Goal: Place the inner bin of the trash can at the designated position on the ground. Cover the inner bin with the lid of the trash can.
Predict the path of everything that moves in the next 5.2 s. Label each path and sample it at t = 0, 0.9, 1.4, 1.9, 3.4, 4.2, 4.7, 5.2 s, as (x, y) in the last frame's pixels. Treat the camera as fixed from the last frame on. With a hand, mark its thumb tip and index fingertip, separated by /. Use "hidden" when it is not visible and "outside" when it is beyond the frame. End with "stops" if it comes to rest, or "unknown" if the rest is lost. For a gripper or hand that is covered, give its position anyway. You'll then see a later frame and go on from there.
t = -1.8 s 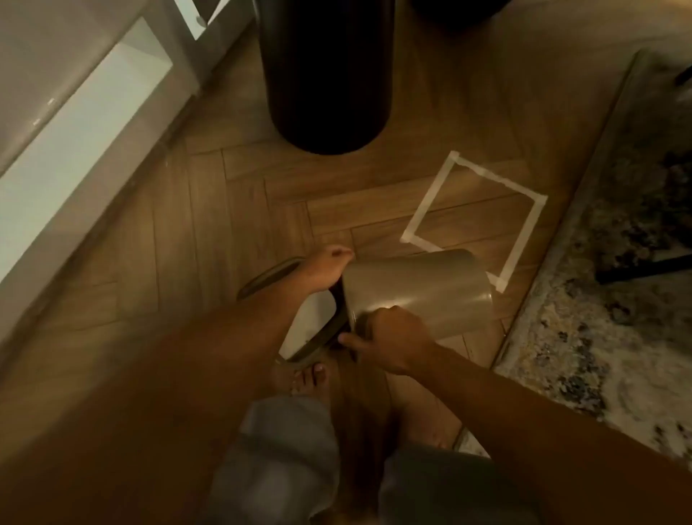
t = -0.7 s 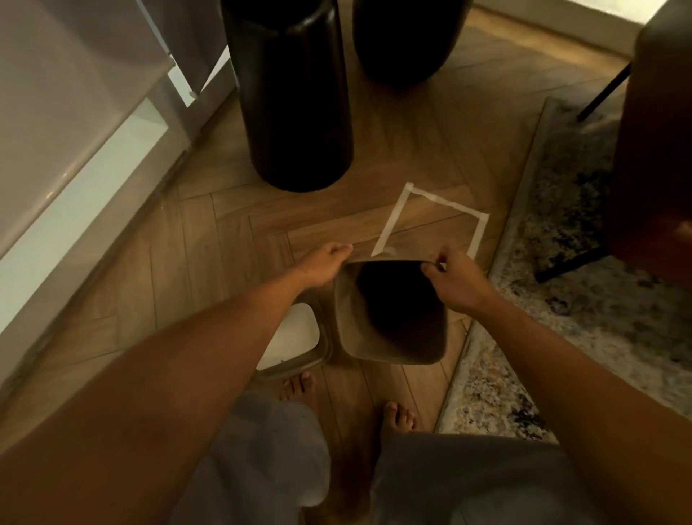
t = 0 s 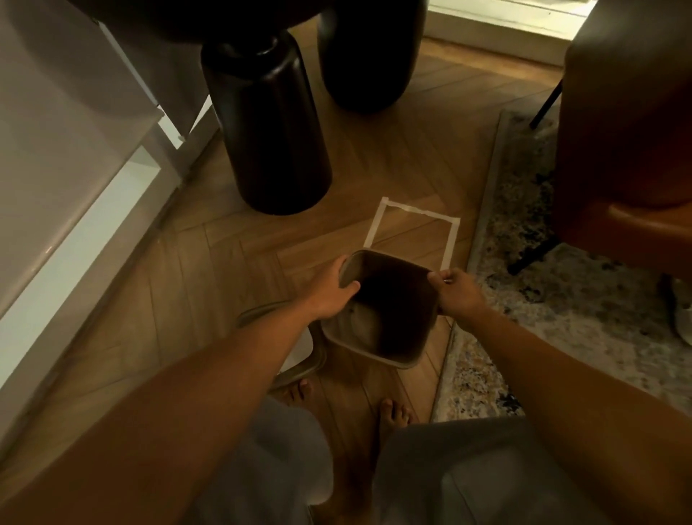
beige trash bin body: (382, 308) (394, 298) (392, 306) stops
beige lid with white swing flap: (287, 346) (287, 346) (287, 346) (287, 346) (263, 317) (326, 187) (382, 201) (398, 211)
left hand: (361, 281)/(349, 254) (364, 287)/(359, 258) (307, 277)/(301, 258) (232, 315)/(235, 312) (210, 297)/(215, 294) (286, 165)/(261, 170) (352, 199)/(343, 187) (353, 195)/(336, 172)
right hand: (431, 273)/(437, 281) (426, 304)/(435, 268) (396, 236)/(397, 212) (298, 251)/(299, 233) (278, 285)/(285, 274) (380, 196)/(381, 190) (400, 254)/(400, 240) (454, 210)/(461, 204)

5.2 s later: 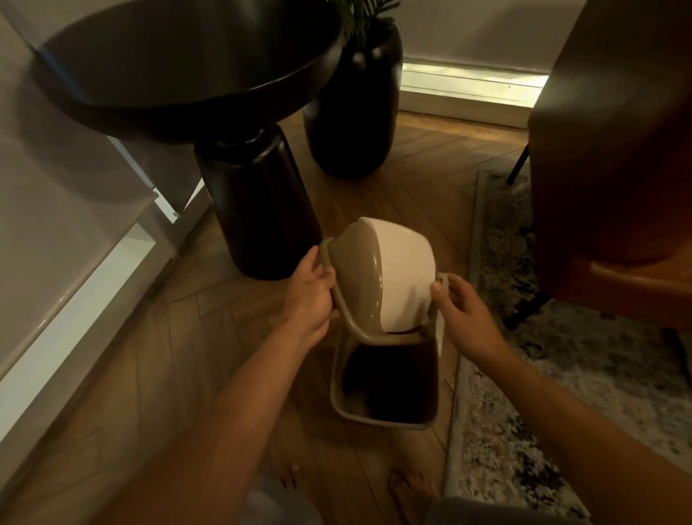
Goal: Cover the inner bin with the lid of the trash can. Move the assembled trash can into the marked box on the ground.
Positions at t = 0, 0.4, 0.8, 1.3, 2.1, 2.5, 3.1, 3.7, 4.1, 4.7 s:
beige trash bin body: (386, 377) (386, 377) (386, 377) (386, 377) (386, 377) (386, 377) (386, 377) (386, 377) (386, 377) (380, 442)
beige lid with white swing flap: (381, 280) (381, 274) (365, 293) (371, 319) (388, 366) (387, 365) (385, 365) (389, 368) (390, 386) (389, 387)
left hand: (331, 273)/(315, 250) (325, 276)/(314, 262) (338, 287)/(314, 272) (342, 326)/(325, 309) (356, 367)/(344, 339) (354, 370)/(340, 340) (357, 364)/(344, 338) (361, 359)/(346, 344) (368, 381)/(347, 365) (362, 367)/(345, 343)
right hand: (433, 282)/(441, 273) (417, 285)/(424, 267) (396, 308)/(402, 284) (400, 326)/(412, 310) (418, 383)/(426, 368) (419, 387)/(424, 371) (419, 390)/(428, 372) (418, 391)/(435, 407) (412, 420)/(436, 408) (407, 395)/(443, 362)

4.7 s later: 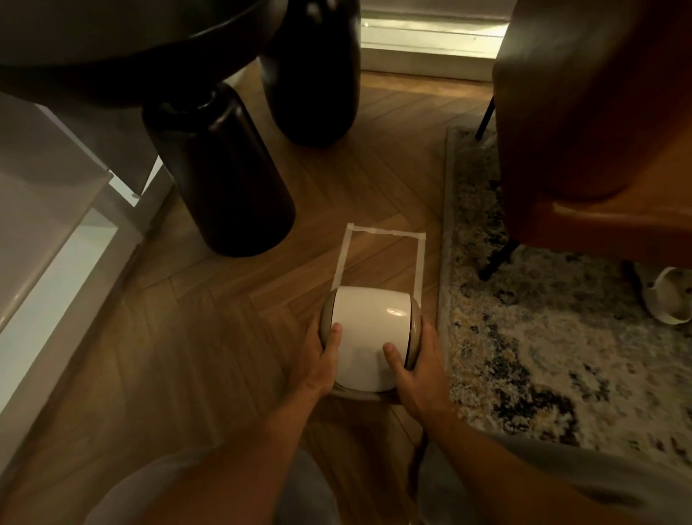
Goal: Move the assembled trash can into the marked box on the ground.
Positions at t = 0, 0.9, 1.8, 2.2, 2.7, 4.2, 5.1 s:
beige trash bin body: (364, 390) (366, 363) (370, 347) (372, 327) (381, 285) (380, 242) (383, 240)
beige lid with white swing flap: (370, 340) (373, 313) (376, 298) (377, 281) (384, 242) (385, 195) (391, 192)
left hand: (340, 322)/(323, 304) (339, 292)/(335, 288) (339, 279)/(341, 274) (339, 264)/(341, 258) (351, 231)/(346, 234) (355, 191)/(349, 201) (369, 228)/(356, 189)
right hand: (385, 343)/(419, 311) (389, 316)/(420, 288) (393, 301)/(419, 275) (396, 281)/(421, 260) (404, 239)/(425, 223) (397, 204)/(419, 182) (404, 234)/(419, 186)

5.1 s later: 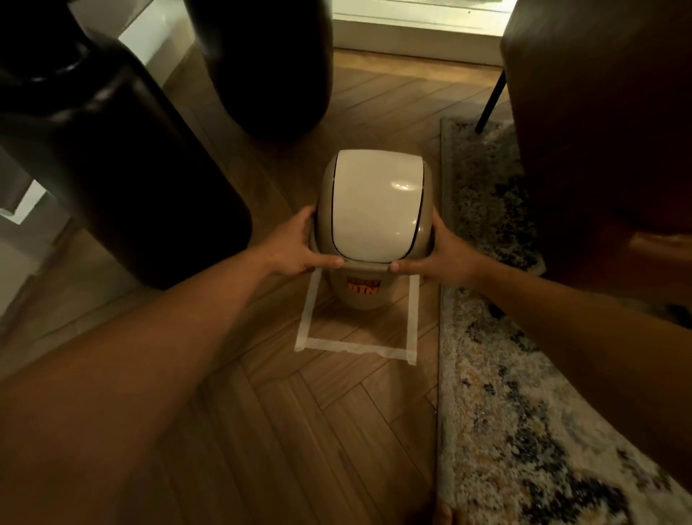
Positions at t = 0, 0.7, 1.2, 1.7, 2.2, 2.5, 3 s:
beige trash bin body: (364, 283) (365, 303) stops
beige lid with white swing flap: (375, 209) (377, 229) (375, 232) (375, 223) stops
left hand: (343, 267)/(323, 203) (340, 286)/(321, 222) (346, 290)/(323, 220) (336, 283)/(315, 225) (333, 287)/(313, 230) (334, 285)/(313, 228) (332, 282)/(311, 213)
right hand: (396, 273)/(416, 198) (395, 296)/(427, 216) (395, 295)/(421, 228) (406, 286)/(419, 231) (409, 290)/(418, 238) (409, 291)/(424, 236) (410, 293)/(432, 233)

